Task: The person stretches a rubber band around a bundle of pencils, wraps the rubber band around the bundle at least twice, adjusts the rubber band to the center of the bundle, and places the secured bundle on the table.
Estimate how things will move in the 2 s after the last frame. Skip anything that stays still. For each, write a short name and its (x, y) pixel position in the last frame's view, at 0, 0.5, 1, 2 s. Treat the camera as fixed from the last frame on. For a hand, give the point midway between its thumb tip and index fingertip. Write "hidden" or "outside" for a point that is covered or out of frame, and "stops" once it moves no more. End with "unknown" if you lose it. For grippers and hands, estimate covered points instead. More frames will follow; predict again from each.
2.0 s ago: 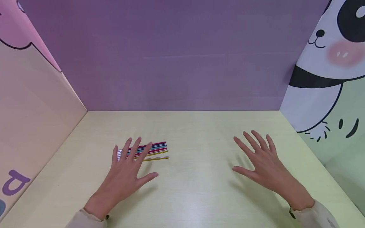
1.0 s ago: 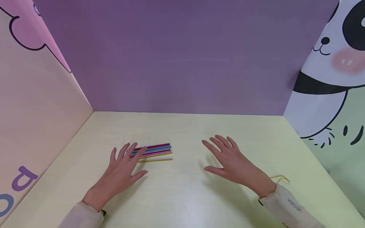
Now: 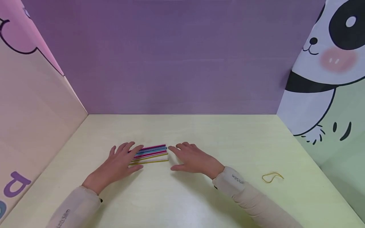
right hand: (167, 157) (159, 156) (155, 151) (158, 152)

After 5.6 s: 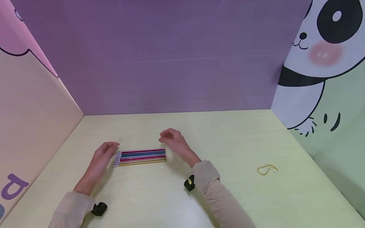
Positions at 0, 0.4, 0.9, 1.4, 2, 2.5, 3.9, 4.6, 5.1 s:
bundle of colorful pencils: (140, 157) (140, 157) (139, 157) (140, 157) (140, 157) (141, 157) (153, 154) (182, 149) (193, 149)
left hand: (114, 143) (126, 151) (129, 156) (131, 157) (130, 156) (133, 154) (146, 156) (174, 153) (191, 156)
right hand: (155, 137) (154, 151) (156, 157) (155, 159) (155, 159) (153, 158) (163, 155) (185, 150) (199, 117)

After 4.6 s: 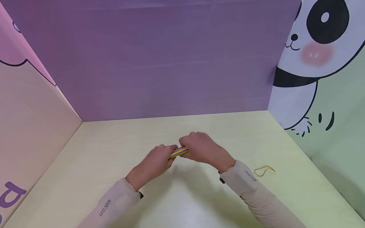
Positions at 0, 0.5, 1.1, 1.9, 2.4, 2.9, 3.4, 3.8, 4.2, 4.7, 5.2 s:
bundle of colorful pencils: (177, 153) (187, 152) (184, 160) (179, 151) (182, 152) (183, 153) (182, 156) (179, 153) stops
left hand: (169, 156) (186, 159) (186, 164) (179, 155) (181, 158) (179, 158) (178, 159) (174, 157) (175, 158) (180, 152) (181, 154)
right hand: (181, 153) (192, 120) (177, 135) (182, 144) (189, 140) (188, 128) (180, 134) (183, 147) (183, 147) (180, 148) (185, 124)

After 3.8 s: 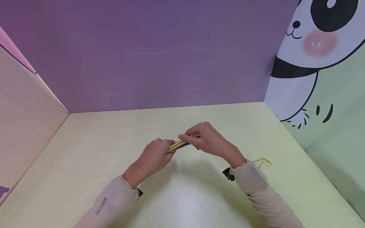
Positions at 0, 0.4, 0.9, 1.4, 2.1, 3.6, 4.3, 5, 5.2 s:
yellow rubber band: (262, 162) (262, 162) (262, 162) (262, 162) (262, 162) (255, 165) (252, 164) (235, 146) (227, 134)
left hand: (169, 151) (170, 152) (175, 146) (176, 148) (184, 145) stops
right hand: (178, 142) (178, 141) (175, 142) (181, 117) (183, 112) (249, 159) (240, 159) (231, 144) (222, 130)

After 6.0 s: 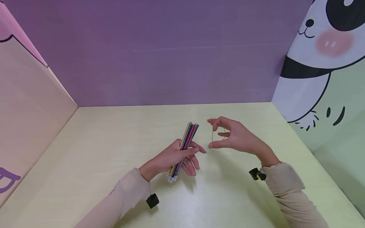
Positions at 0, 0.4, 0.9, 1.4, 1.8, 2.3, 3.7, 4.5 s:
bundle of colorful pencils: (184, 152) (188, 156) (190, 158) (184, 148) (178, 142) (181, 145) (173, 148) (170, 143)
yellow rubber band: (217, 134) (212, 139) (207, 146) (198, 145) (201, 141) (201, 138) (195, 149) (193, 136)
left hand: (197, 150) (199, 158) (197, 162) (192, 151) (189, 144) (191, 146) (172, 147) (171, 143)
right hand: (207, 137) (197, 138) (192, 145) (200, 152) (201, 142) (198, 140) (194, 146) (185, 155)

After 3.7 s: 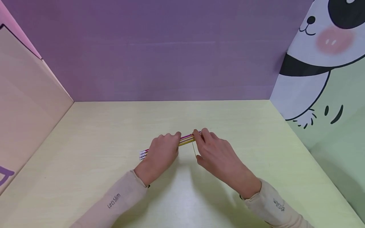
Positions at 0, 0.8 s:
yellow rubber band: (193, 146) (192, 133)
right hand: (193, 143) (183, 151)

